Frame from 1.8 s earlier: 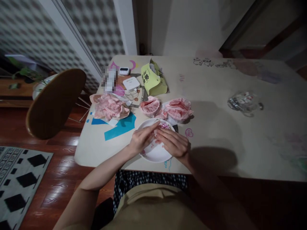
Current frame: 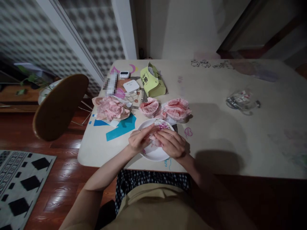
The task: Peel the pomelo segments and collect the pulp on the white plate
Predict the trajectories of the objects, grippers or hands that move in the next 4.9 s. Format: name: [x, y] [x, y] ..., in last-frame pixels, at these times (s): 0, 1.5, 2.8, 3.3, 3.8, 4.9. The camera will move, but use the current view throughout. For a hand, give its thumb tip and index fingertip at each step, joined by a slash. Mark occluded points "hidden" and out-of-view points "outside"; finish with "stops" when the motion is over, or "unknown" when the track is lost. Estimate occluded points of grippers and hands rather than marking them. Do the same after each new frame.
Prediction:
pink pomelo segment: [153, 135] [157, 134] [149, 130] [151, 131] [152, 132] [162, 127]
left hand: [152, 138]/[152, 124] [152, 140]/[155, 129] [152, 133]/[147, 120] [150, 136]/[149, 127] [150, 141]/[149, 132] [157, 132]/[155, 116]
right hand: [158, 138]/[153, 136] [163, 130]/[159, 133] [164, 122]/[160, 119] [157, 133]/[153, 135] [156, 135]/[154, 137] [167, 127]/[163, 125]

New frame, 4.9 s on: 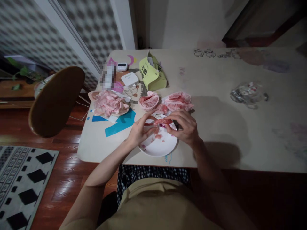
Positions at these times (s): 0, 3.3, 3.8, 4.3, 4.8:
pink pomelo segment: [163, 122] [157, 133] [157, 133] [156, 129] [157, 133]
right hand: [168, 123]/[164, 120] [160, 136]/[155, 139] [161, 133]/[156, 138] [160, 129]/[156, 133] [164, 133]/[157, 137]

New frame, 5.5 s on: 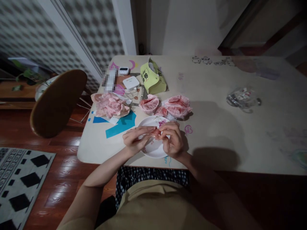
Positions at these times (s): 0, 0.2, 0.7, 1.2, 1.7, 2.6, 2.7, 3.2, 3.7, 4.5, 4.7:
left hand: [153, 134]/[151, 130] [154, 133]/[153, 129] [155, 131]/[151, 121] [154, 129]/[149, 118] [155, 128]/[148, 116] [155, 127]/[147, 115] [156, 129]/[147, 113] [159, 130]/[154, 116] [155, 128]/[149, 112] stops
right hand: [164, 135]/[160, 139] [163, 133]/[159, 137] [163, 131]/[159, 135] [159, 129]/[156, 128] [159, 126]/[159, 128] [159, 125]/[158, 126] [160, 124]/[159, 127] [165, 120]/[165, 123] [171, 113]/[171, 115] [167, 110]/[161, 109] [165, 109]/[162, 109]

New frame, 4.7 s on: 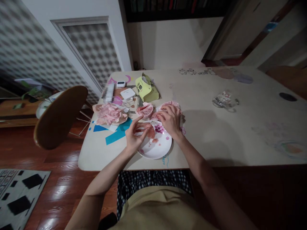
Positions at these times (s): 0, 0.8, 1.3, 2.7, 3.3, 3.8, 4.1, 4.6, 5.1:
pink pomelo segment: [151, 132] [151, 127] [149, 130] [150, 129] [148, 129] [149, 127] [149, 126] [146, 127] [148, 123]
left hand: [150, 129]/[143, 117] [150, 129]/[144, 118] [145, 131]/[142, 125] [149, 130]/[144, 121] [147, 128]/[141, 117] [148, 128]/[140, 116] [148, 126]/[140, 115] [146, 127]/[139, 115] [153, 124]/[146, 112]
right hand: [159, 114]/[156, 114] [152, 127]/[151, 124] [152, 130]/[152, 129] [151, 126]/[151, 127] [158, 118]/[156, 117] [156, 117]/[154, 116] [155, 117]/[152, 115] [155, 130]/[148, 127] [153, 122]/[151, 122]

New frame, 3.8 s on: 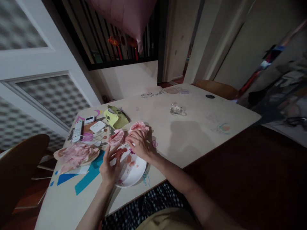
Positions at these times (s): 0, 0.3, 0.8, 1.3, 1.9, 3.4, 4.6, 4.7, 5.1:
pink pomelo segment: [120, 153] [120, 152] [116, 154] [117, 149] [119, 149] [123, 159] stops
left hand: [120, 154]/[108, 146] [120, 153]/[107, 144] [118, 154]/[107, 145] [122, 148]/[114, 140] [121, 150]/[112, 142] unknown
right hand: [126, 141]/[125, 141] [123, 142]/[121, 140] [125, 154]/[118, 153] [122, 147]/[121, 147] [124, 147]/[124, 147] [129, 161]/[125, 162] [128, 162]/[125, 162] [128, 162]/[126, 163] [126, 159]/[126, 161]

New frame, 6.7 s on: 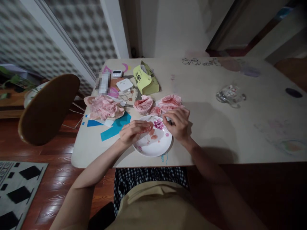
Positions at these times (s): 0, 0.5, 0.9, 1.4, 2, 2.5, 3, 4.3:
pink pomelo segment: [148, 127] [148, 127] [149, 130] [151, 124] [153, 124] [152, 127] [152, 129] [152, 133]
left hand: [144, 132]/[145, 133] [145, 134]/[145, 133] [145, 133]/[147, 128] [151, 140]/[149, 119] [151, 130]/[155, 118] [151, 130]/[151, 123] [150, 130]/[148, 127] [152, 137]/[146, 137]
right hand: [164, 116]/[163, 118] [163, 116]/[156, 116] [155, 128]/[149, 124] [157, 124]/[153, 121] [157, 127]/[150, 126] [158, 127]/[155, 126] [156, 128]/[155, 129] [160, 138]/[154, 136]

